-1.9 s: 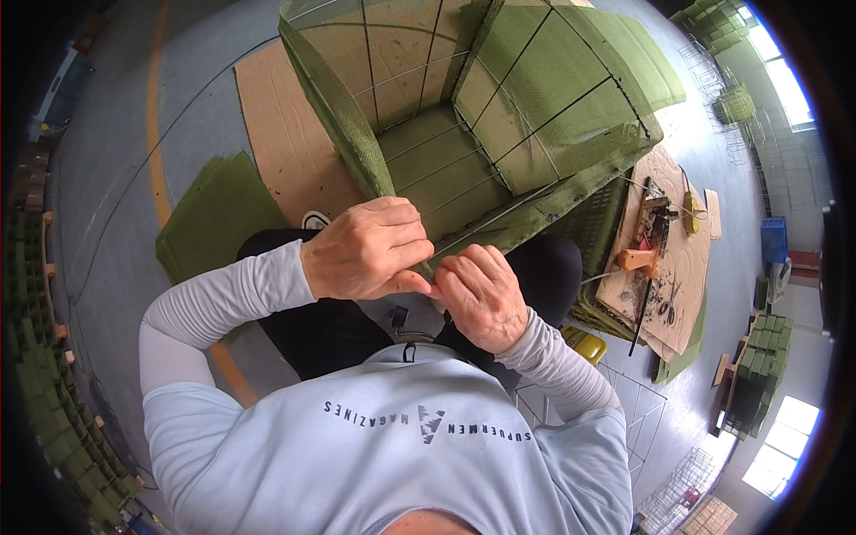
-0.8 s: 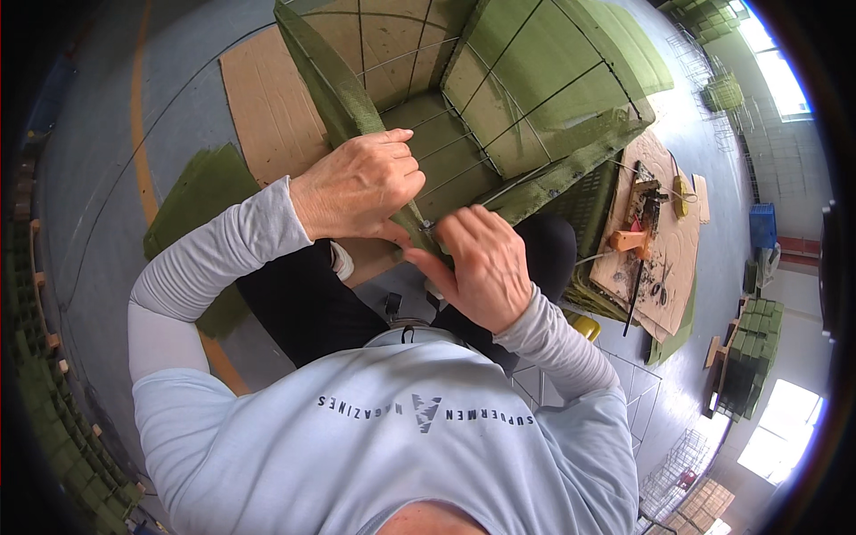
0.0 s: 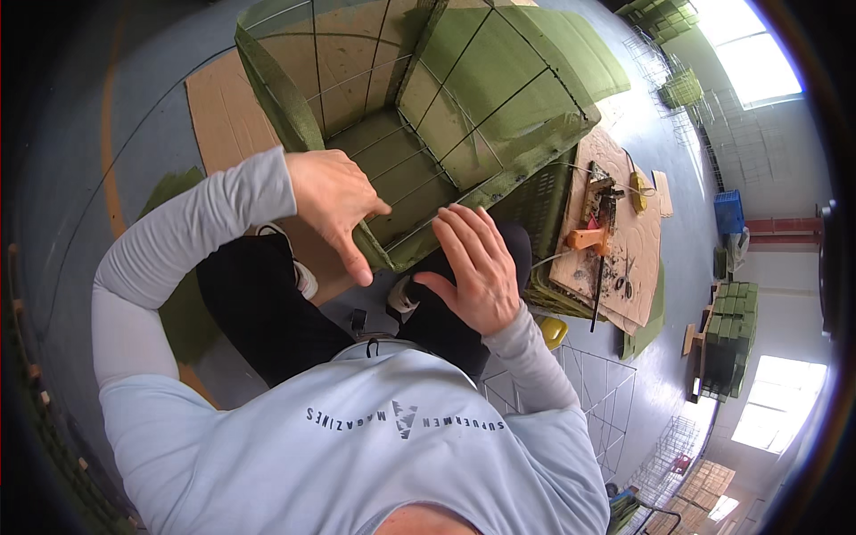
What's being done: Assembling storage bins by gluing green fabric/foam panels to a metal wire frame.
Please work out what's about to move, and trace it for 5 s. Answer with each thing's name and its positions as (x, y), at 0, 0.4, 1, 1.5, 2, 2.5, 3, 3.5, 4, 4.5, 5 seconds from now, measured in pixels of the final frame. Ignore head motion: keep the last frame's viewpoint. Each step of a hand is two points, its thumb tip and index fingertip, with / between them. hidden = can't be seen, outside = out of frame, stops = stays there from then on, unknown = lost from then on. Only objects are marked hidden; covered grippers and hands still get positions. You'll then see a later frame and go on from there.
wire-frame bin with green fabric: (408, 127) (410, 134) (409, 126) (376, 111) (372, 112) (361, 104) (356, 107) (336, 127) (325, 111) (355, 124) (334, 128)
left hand: (351, 284)/(375, 202) (377, 244)/(374, 203) (399, 283)/(401, 236) (256, 226)/(260, 198) (384, 190)/(382, 176) (344, 199)/(342, 178) (323, 150)/(296, 148) (293, 193)/(251, 197) (298, 208)/(262, 208) (241, 86)/(237, 102) (316, 270)/(319, 263)
right hand: (421, 277)/(439, 220) (441, 251)/(438, 215) (490, 218)/(480, 194) (358, 207)/(350, 191) (465, 181)/(457, 166) (391, 192)/(386, 181) (516, 112)/(514, 125) (470, 31)/(490, 14) (452, 10)/(455, 9) (514, 39)/(516, 41) (397, 239)/(379, 218)

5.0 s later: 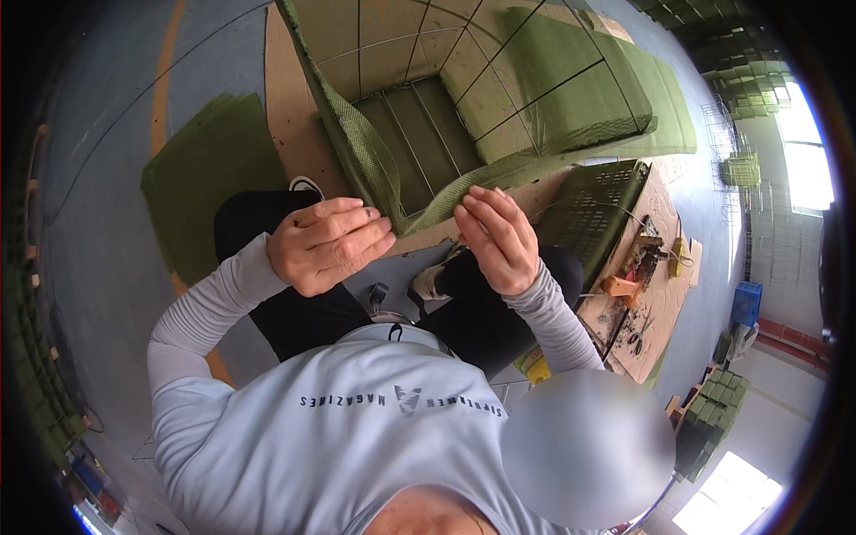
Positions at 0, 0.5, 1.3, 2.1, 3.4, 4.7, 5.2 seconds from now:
left hand: (374, 245)/(382, 239) (392, 244)/(396, 224) (406, 235)/(404, 229) (430, 249)/(428, 226) (377, 248)/(375, 226) (360, 154)/(336, 141) (370, 143)/(349, 129)
right hand: (466, 239)/(459, 213) (461, 221)/(455, 203) (525, 189)/(514, 174) (462, 219)/(457, 209) (399, 238)/(419, 231) (481, 206)/(484, 194) (481, 202)/(485, 190)

